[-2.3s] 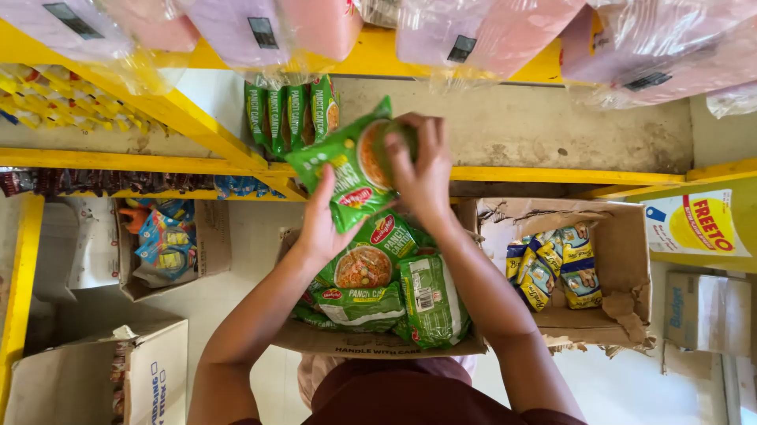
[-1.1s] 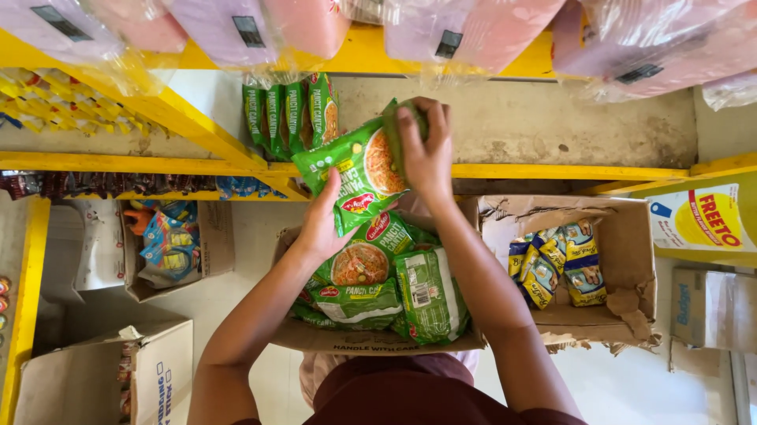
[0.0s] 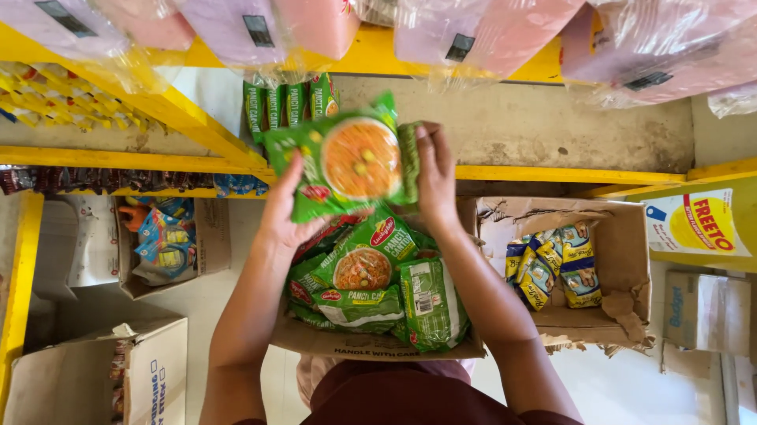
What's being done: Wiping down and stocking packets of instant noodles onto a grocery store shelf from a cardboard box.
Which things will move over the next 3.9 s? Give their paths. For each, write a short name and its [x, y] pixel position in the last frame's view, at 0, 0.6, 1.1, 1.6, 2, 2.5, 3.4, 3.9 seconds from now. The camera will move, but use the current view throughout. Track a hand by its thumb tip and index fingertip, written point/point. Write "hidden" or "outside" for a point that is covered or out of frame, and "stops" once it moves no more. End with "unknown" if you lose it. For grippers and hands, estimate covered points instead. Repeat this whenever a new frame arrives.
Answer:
green pancit canton noodle packet: [337, 162] [347, 173] [311, 146] [297, 141] [313, 146] [332, 151] [422, 108] [385, 145]
green cleaning cloth: [409, 159] [434, 138] [417, 146] [427, 188] [385, 264] [391, 255] stops
left hand: [302, 137]/[346, 142] [319, 148]/[353, 150] [276, 134]/[313, 130] [259, 133]/[294, 129] [270, 142]/[316, 125] [319, 175]/[333, 136] [358, 182]/[312, 118] [377, 198]/[342, 124]
right hand: [418, 128]/[408, 128] [444, 103]/[441, 99] [428, 132]/[426, 120] [424, 192]/[418, 175] [377, 266]/[343, 245] [412, 155]/[401, 144] [450, 98]/[448, 97] [408, 121]/[406, 114]

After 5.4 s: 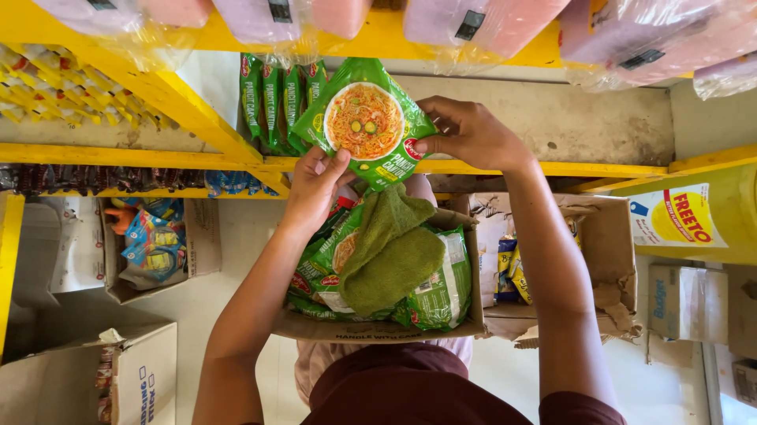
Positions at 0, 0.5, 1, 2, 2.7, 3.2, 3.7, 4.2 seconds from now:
green pancit canton noodle packet: [364, 126] [388, 127] [359, 124] [340, 114] [339, 111] [337, 104] [343, 119] [345, 117]
left hand: [349, 150]/[348, 140] [354, 157]/[341, 127] [338, 159]/[336, 126] [331, 137]/[332, 131] [335, 131]/[331, 120] [332, 133]/[330, 128] [329, 142]/[327, 138] [327, 137]/[326, 129]
right hand: [417, 153]/[413, 118] [432, 119]/[416, 99] [388, 92]/[366, 93] [365, 98]/[369, 97] [368, 79]/[361, 62] [357, 84]/[353, 67] [353, 87]/[353, 70] [357, 115]/[362, 95]

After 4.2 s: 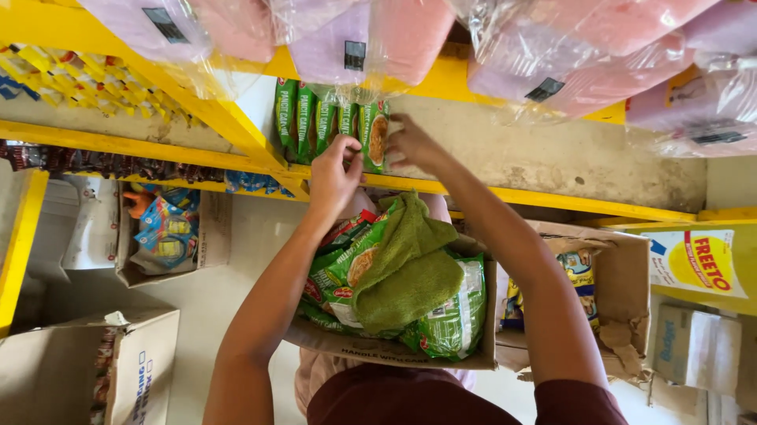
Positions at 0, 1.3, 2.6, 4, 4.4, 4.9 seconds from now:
green pancit canton noodle packet: [374, 135] [367, 135] [387, 162] stops
green cleaning cloth: [405, 267] [405, 267] [406, 274] [379, 180] [427, 171] [419, 179]
left hand: [360, 158]/[359, 151] [361, 161]/[354, 162] [357, 159]/[354, 146] [342, 162]/[380, 172] [399, 211]/[406, 174] [372, 167]/[380, 172]
right hand: [387, 136]/[392, 115] [392, 116]/[390, 112] [395, 249]/[379, 218] [431, 206]/[415, 231] [476, 168]/[456, 137] [476, 173]/[452, 161]

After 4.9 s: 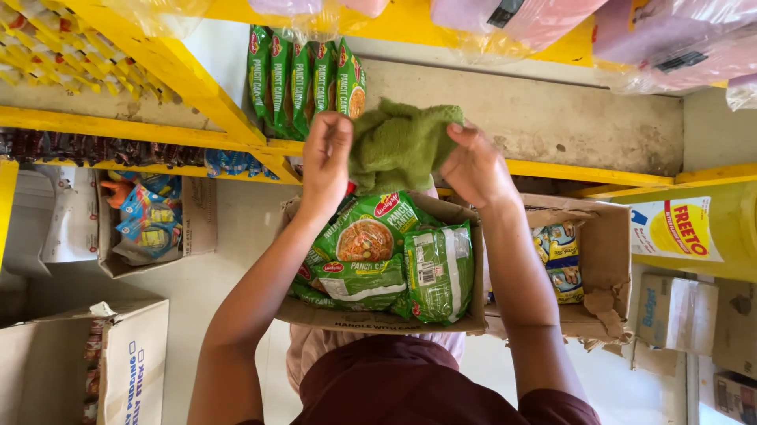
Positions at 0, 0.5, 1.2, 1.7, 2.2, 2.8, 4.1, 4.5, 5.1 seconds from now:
green cleaning cloth: [400, 145] [395, 141] [396, 144] [401, 150] [397, 142] [394, 109] [389, 137] [356, 126] [399, 142]
left hand: [345, 122]/[355, 129] [319, 108]/[327, 106] [351, 117]/[346, 115] [376, 143]/[374, 135] [332, 111]/[335, 113] [346, 103]/[325, 68] [366, 158]/[350, 83] [332, 131]/[336, 86] [349, 135]/[344, 94]
right hand: [454, 127]/[429, 116] [455, 112]/[425, 116] [448, 113]/[437, 120] [422, 122]/[418, 126] [431, 123]/[432, 129] [430, 122]/[438, 61] [415, 164]/[417, 108] [388, 196]/[389, 172] [403, 135]/[390, 131]

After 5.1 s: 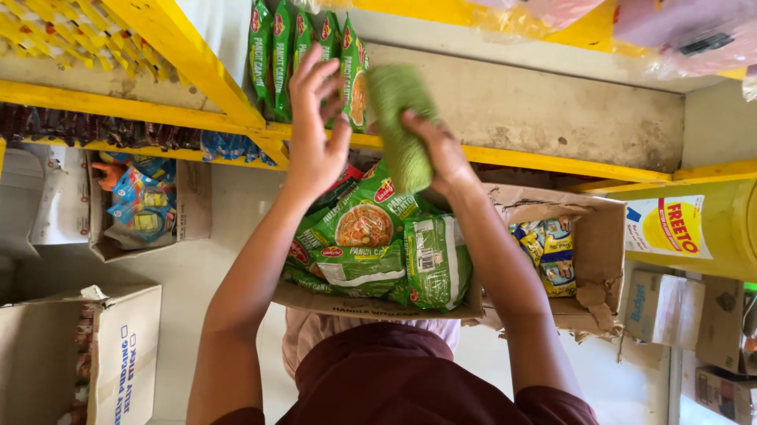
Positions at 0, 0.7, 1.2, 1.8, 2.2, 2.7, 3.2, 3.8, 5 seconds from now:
green cleaning cloth: [401, 125] [466, 94] [445, 97] [397, 116] [391, 140] [389, 83] [400, 62] [464, 85] [437, 98]
green pancit canton noodle packet: [438, 262] [438, 264] [410, 132] [376, 93] [376, 103] [374, 132] [370, 115] [397, 106] [369, 94]
left hand: [350, 115]/[346, 70] [432, 239]/[415, 236] [363, 110]/[366, 122] [351, 107]/[394, 100] [339, 103]/[371, 106] [356, 126]/[387, 128] [341, 110]/[383, 108] [367, 119]/[367, 71] [339, 94]/[348, 73]
right hand: [406, 117]/[392, 113] [477, 87]/[456, 65] [492, 110]/[441, 107] [400, 137]/[402, 115] [365, 177]/[357, 135] [394, 104]/[393, 58] [402, 83]/[414, 37] [439, 94]/[447, 82] [419, 98]/[415, 98]

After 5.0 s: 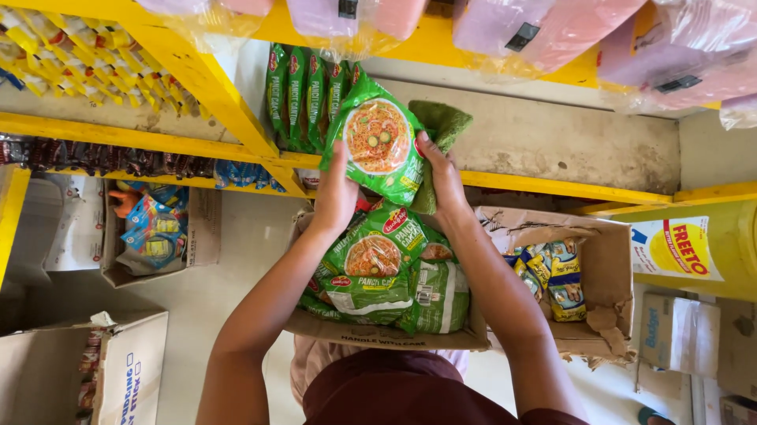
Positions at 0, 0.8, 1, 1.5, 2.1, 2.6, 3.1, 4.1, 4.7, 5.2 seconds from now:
green cleaning cloth: [438, 136] [380, 162] [381, 158] [380, 163] [376, 155] [378, 151] [388, 166] [412, 161] [397, 180] [411, 157]
green pancit canton noodle packet: [376, 138] [378, 135] [375, 141] [376, 142] [376, 145] [374, 146] [376, 149] [381, 181] [372, 176] [374, 181]
left hand: [349, 137]/[356, 116] [324, 147]/[367, 130] [325, 151]/[371, 132] [322, 157]/[373, 140] [335, 151]/[391, 164] [336, 157]/[376, 169] [322, 164]/[370, 179] [380, 194]/[388, 139] [371, 193]/[378, 137] [363, 189]/[382, 158]
right hand: [421, 136]/[417, 136] [343, 188]/[336, 143] [354, 172]/[340, 131] [353, 180]/[342, 141] [359, 176]/[347, 140] [359, 171]/[352, 141] [360, 170]/[360, 152] [397, 148]/[400, 136] [382, 166]/[381, 154] [406, 146]/[404, 128]

